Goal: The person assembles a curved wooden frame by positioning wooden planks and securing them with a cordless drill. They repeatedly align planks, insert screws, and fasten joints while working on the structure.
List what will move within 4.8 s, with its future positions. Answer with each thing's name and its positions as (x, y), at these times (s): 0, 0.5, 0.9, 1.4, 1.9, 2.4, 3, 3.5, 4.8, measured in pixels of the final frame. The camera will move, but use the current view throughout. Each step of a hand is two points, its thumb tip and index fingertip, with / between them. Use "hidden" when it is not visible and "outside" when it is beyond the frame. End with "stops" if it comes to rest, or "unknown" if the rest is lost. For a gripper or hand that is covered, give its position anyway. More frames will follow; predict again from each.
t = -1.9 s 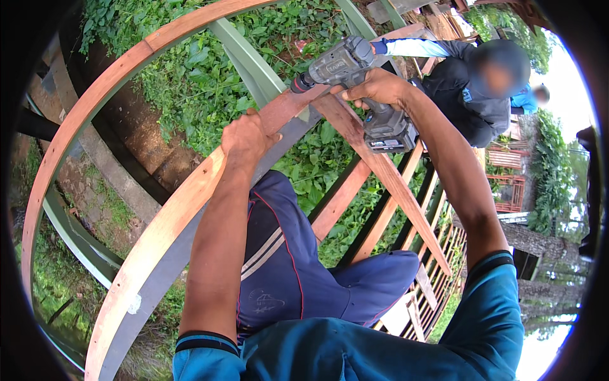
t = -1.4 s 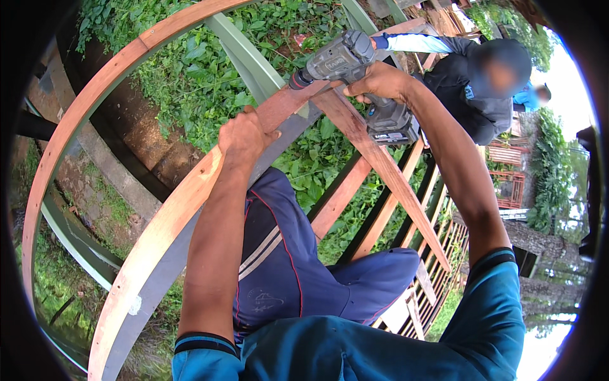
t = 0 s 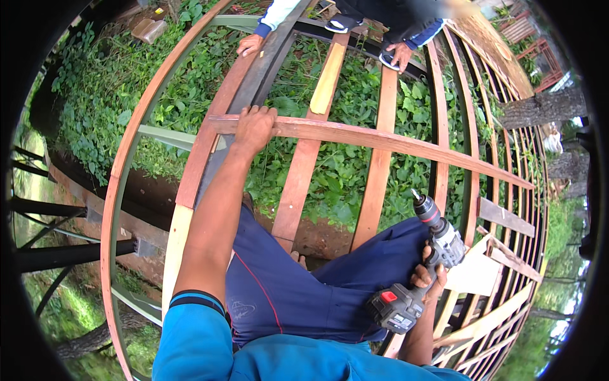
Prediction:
grey cordless drill: (428, 267) (428, 255) (434, 269) (432, 260) (428, 251) (426, 246) (421, 250) (420, 243) (416, 255)
long reddish wooden plank: (395, 143) (418, 153) (415, 150) (371, 135) (374, 138) (408, 147) (413, 144) stops
left hand: (279, 131)/(273, 111) (334, 136)/(332, 129) (336, 132)/(335, 128) (263, 125)/(257, 113) (266, 125)/(264, 116) (321, 131)/(317, 112) (205, 170)/(196, 174) (209, 169)/(195, 173) (202, 145)/(194, 151)
right hand: (442, 266)/(429, 241) (442, 257)/(427, 231) (446, 265)/(435, 243) (445, 259)/(431, 238) (442, 250)/(424, 227) (441, 246)/(423, 226) (435, 254)/(417, 228) (433, 242)/(413, 219) (425, 255)/(411, 225)

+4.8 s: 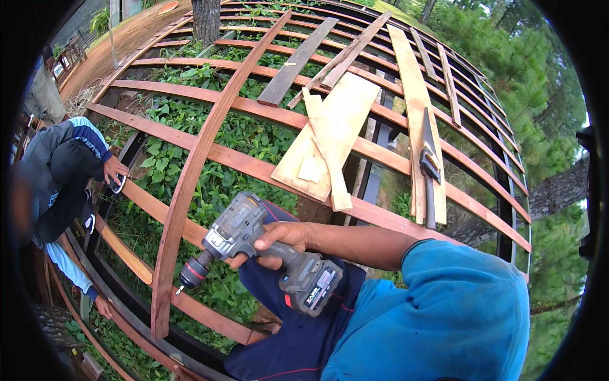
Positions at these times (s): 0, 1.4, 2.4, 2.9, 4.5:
grey cordless drill: (262, 248) (362, 127) (153, 344) (159, 349) (141, 352)
left hand: (183, 363)/(190, 369) outside (211, 369)/(215, 377) stops
right hand: (258, 244)/(231, 247) (363, 110)/(350, 111) (149, 352)/(147, 346) (159, 360)/(158, 354) (156, 366)/(149, 354)

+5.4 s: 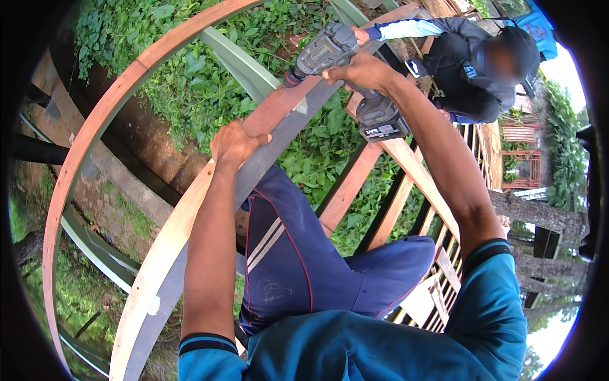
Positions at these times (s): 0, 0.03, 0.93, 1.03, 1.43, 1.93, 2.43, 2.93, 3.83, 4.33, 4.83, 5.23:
grey cordless drill: (350, 76) (350, 76) (351, 70) (351, 70) (333, 83) (350, 148) (422, 277) (404, 314) (409, 297) (419, 297) stops
long reddish wooden plank: (416, 171) (416, 171) (416, 171) (416, 171) (416, 171) (416, 171) (416, 171) (462, 234) (447, 212) stops
small square wooden shim: (405, 286) (405, 286) (405, 286) (405, 286) (405, 286) (405, 286) (405, 286) (405, 286) (399, 271) (408, 269) (407, 280) (407, 265)
rectangular wooden shim: (407, 279) (407, 279) (407, 279) (407, 279) (407, 279) (407, 279) (407, 279) (407, 279) (405, 274) (414, 269) (415, 285) (398, 283)
left hand: (268, 140)/(242, 133) (268, 140)/(242, 133) (270, 138)/(242, 128) (269, 138)/(241, 129) (262, 138)/(235, 128) (253, 135)/(229, 124) (249, 108)/(235, 99) (428, 201)/(433, 183) (402, 270)/(404, 268) (413, 268)/(415, 270) (415, 280)/(413, 280) (415, 263)/(413, 263)
right hand: (322, 73)/(335, 80) (322, 74)/(334, 80) (322, 68)/(333, 65) (322, 67)/(334, 63) (316, 87)/(323, 85) (344, 133)/(343, 126) (440, 274)/(433, 260) (414, 317)/(412, 309) (415, 297)/(402, 295) (418, 295)/(420, 296) (419, 284)/(420, 283) (400, 286)/(402, 286)

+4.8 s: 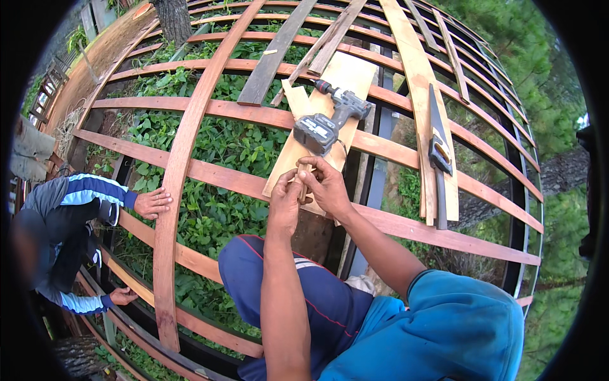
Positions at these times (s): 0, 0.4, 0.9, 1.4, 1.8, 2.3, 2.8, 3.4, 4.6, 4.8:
small square wooden shim: (302, 186) (279, 187) (230, 227) outside (205, 377) (203, 375) (202, 375) outside (200, 373) (202, 374)
rectangular wooden shim: (305, 173) (312, 180) (307, 186) hidden hidden hidden hidden hidden hidden hidden
left hand: (297, 179)/(300, 171) (271, 181)/(274, 176) (216, 229)/(227, 217) outside (203, 377)/(201, 378) (203, 375)/(204, 377) (202, 375)/(202, 376) outside (202, 373)/(201, 374) (204, 373)/(203, 375)
right hand: (300, 175)/(299, 163) (316, 175)/(317, 163) (311, 188)/(312, 171) (246, 284)/(230, 272) (247, 278)/(236, 270) (243, 280)/(234, 270) (243, 281)/(234, 273) (238, 293)/(225, 283) (264, 335)/(248, 326) (264, 333)/(249, 325)

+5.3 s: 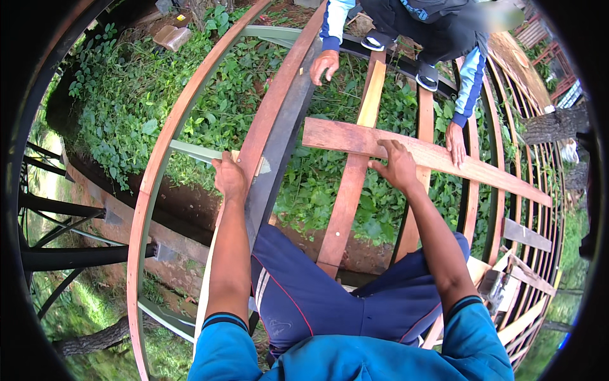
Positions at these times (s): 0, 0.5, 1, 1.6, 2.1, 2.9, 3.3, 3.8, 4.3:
long reddish wooden plank: (442, 160) (437, 167) (445, 183) (415, 168) (415, 170) (425, 172) (433, 178) (438, 175) (438, 175)
right hand: (371, 166)/(381, 144) (373, 167)/(390, 140) (392, 182)/(403, 169) (341, 168)/(350, 153) (338, 168)/(349, 151) (339, 148)/(340, 137) (335, 182)/(341, 162) (375, 271)/(382, 253) (367, 267)/(374, 250)

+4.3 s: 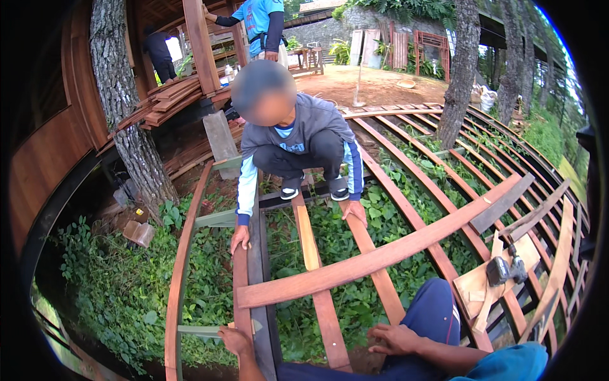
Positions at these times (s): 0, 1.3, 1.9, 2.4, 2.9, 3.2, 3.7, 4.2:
grey cordless drill: (507, 271) (507, 271) (507, 271) (511, 266) (524, 249) (445, 266) (281, 311) (264, 307)
left hand: (229, 329)/(225, 328) (223, 329)/(219, 329) (220, 346)/(213, 351) (235, 355)/(236, 363) (240, 352)/(245, 362) (242, 351)/(248, 360) (242, 350)/(250, 358) (244, 349)/(253, 358)
right hand: (370, 351)/(370, 338) (400, 315)/(395, 314) (515, 284)/(508, 290) (520, 260)/(514, 261) (541, 227)/(524, 230) (462, 241)/(435, 232) (273, 312)/(272, 308) (255, 312)/(256, 310)

